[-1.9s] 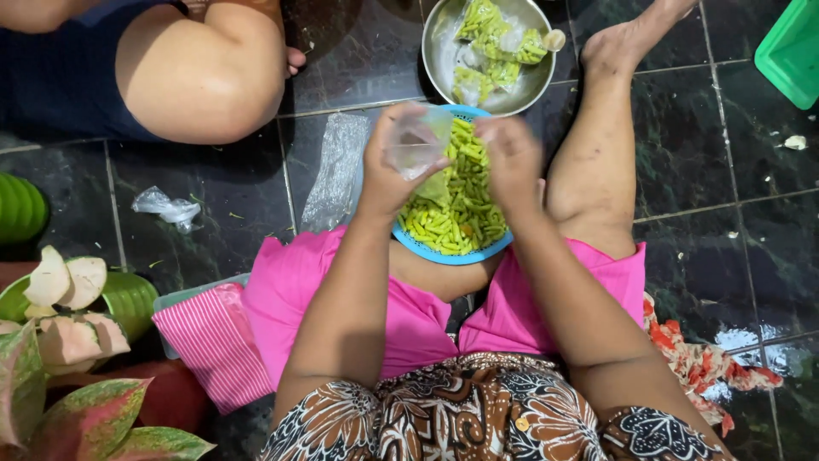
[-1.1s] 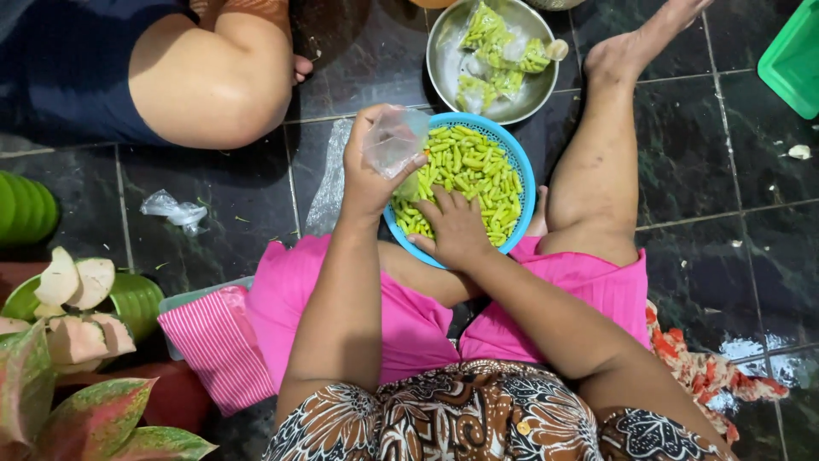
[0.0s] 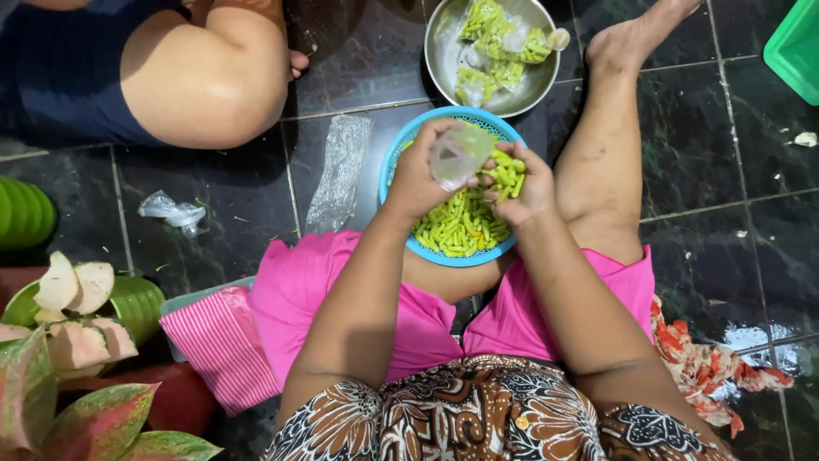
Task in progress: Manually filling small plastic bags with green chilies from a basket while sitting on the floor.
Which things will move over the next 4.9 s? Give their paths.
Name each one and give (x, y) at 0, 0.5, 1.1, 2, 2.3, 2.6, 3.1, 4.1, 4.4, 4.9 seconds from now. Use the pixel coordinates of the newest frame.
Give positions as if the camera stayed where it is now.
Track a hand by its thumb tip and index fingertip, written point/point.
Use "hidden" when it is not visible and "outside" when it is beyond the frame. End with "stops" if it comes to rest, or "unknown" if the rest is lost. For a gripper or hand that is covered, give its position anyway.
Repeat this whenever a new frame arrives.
small clear plastic bag: (458, 158) (479, 184) (461, 162) (475, 181) (475, 189) (482, 192) (481, 195) (465, 184) (484, 174) (491, 194)
handful of green chilies: (504, 175) (536, 141) (509, 159) (530, 165) (531, 176) (543, 159) (529, 149) hidden hidden hidden
left hand: (481, 179)/(458, 123) (500, 204)/(491, 138) (487, 188)/(461, 112) (456, 172)/(460, 159) (463, 164)/(462, 166) (469, 170)/(466, 171) (467, 169)/(467, 175) (451, 154)/(450, 157) (468, 186)/(456, 134) (462, 213)/(479, 188)
right hand: (517, 142)/(500, 147) (574, 109)/(553, 99) (529, 123)/(514, 127) (503, 169)/(513, 150) (510, 186)/(512, 159) (553, 144)/(549, 129) (533, 138)/(540, 132) (459, 213)/(483, 148) (496, 159)/(484, 152) (684, 109)/(669, 92)

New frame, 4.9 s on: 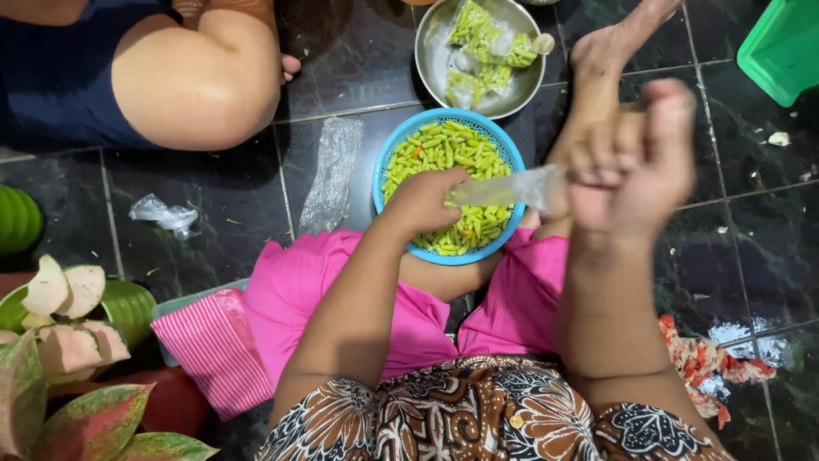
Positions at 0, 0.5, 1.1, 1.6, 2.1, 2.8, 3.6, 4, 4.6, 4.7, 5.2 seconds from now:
small clear plastic bag: (484, 192) (466, 207) (456, 180) (479, 181) (471, 174) (478, 188) (506, 91) stops
small clear plastic bag: (331, 175) (331, 175) (331, 175) (331, 175) (331, 175) (331, 175) (331, 175) (355, 156) (484, 173) (481, 174) (503, 166)
left hand: (456, 212)/(472, 187) (461, 202)/(460, 199) (440, 152)/(449, 152) (457, 175)/(467, 166) (467, 183)/(466, 183) (473, 197)/(478, 183) (370, 143)/(366, 122) (344, 172)/(330, 161) (460, 168)/(471, 162) (464, 168)/(471, 163) (458, 175)/(465, 151)
right hand: (666, 106)/(651, 90) (489, 226)/(470, 187) (461, 242)/(450, 250) (450, 219)/(460, 197) (474, 186)/(473, 188) (486, 185)/(478, 166) (467, 227)/(466, 202) (489, 200)/(485, 185) (534, 207)/(525, 159) (515, 216)/(521, 169) (515, 201)/(518, 189)

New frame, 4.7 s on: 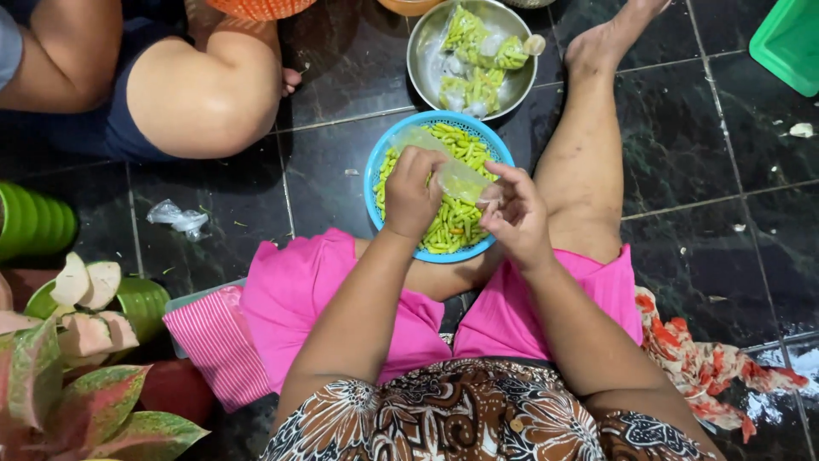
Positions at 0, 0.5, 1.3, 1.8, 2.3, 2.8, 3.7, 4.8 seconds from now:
small clear plastic bag: (450, 169) (470, 157) (462, 142) (458, 168) (471, 162) (467, 142) (473, 140) (392, 143)
left hand: (438, 164)/(444, 160) (433, 172)/(436, 148) (463, 183)/(472, 184) (448, 177)/(451, 188) (458, 191)/(471, 197) (469, 188)/(463, 182) (454, 176)/(458, 168) (427, 167)/(393, 119)
right hand: (489, 210)/(495, 164) (487, 195)/(488, 183) (496, 184)/(501, 172) (499, 192)/(494, 196) (508, 177)/(507, 182) (488, 187)/(498, 174) (473, 192)/(488, 184) (443, 222)/(449, 187)

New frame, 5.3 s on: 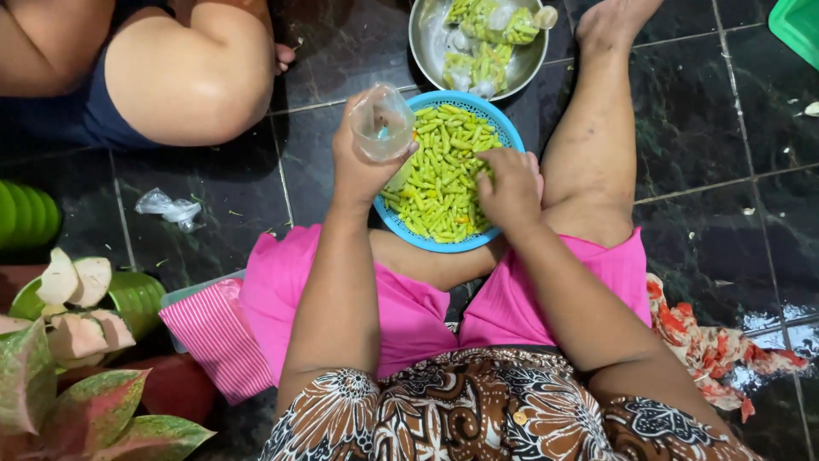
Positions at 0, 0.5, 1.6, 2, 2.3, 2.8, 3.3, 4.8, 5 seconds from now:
small clear plastic bag: (385, 133) (390, 134) (393, 132) (384, 127) (392, 130) (392, 133) (399, 135) (463, 155) (456, 154)
handful of green chilies: hidden hidden hidden hidden hidden hidden (483, 165) (492, 122) (460, 142)
left hand: (421, 145)/(379, 92) (424, 145)/(391, 95) (423, 138)/(387, 92) (413, 129)/(374, 87) (420, 133)/(386, 94) (423, 138)/(386, 94) (428, 145)/(395, 98) (472, 175)/(466, 137) (471, 169)/(459, 132)
right hand: (478, 178)/(474, 157) (459, 197)/(462, 184) (469, 155)/(464, 133) (421, 197)/(428, 173) (417, 202)/(427, 179) (414, 201)/(428, 191) (491, 138)/(475, 147) (496, 115)/(492, 117) (480, 142)/(478, 118)

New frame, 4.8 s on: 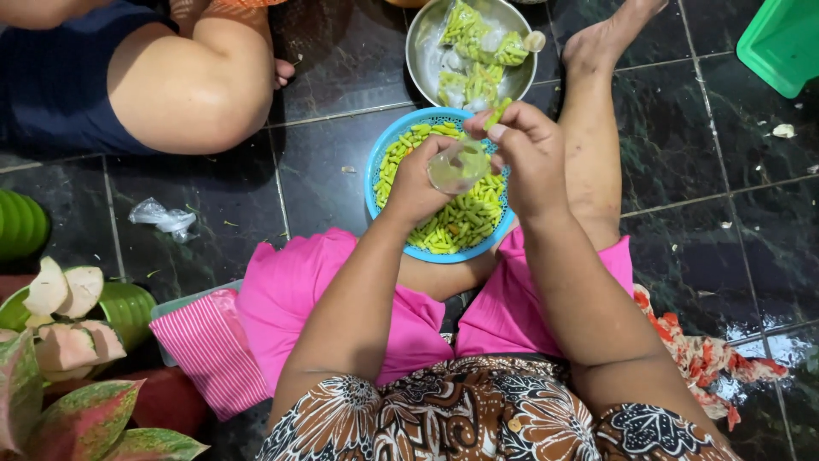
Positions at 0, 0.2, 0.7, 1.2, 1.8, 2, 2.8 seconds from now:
small clear plastic bag: (458, 166) (451, 165) (420, 154) (423, 154) (449, 164) stops
handful of green chilies: (486, 134) (455, 154) hidden hidden hidden hidden hidden
handful of green chilies: hidden hidden hidden (460, 189) (520, 133) (490, 134) (462, 157)
left hand: (467, 186)/(460, 149) (465, 180)/(454, 144) (440, 155)/(419, 124) (441, 158)/(422, 127) (461, 182)/(449, 151) (468, 183)/(454, 152) (472, 186)/(454, 152)
right hand: (490, 128)/(487, 130) (475, 153)/(473, 130) (429, 229)/(439, 196) (454, 173)/(458, 173) (545, 96)/(526, 104) (512, 104)/(498, 107) (495, 114)/(479, 119)

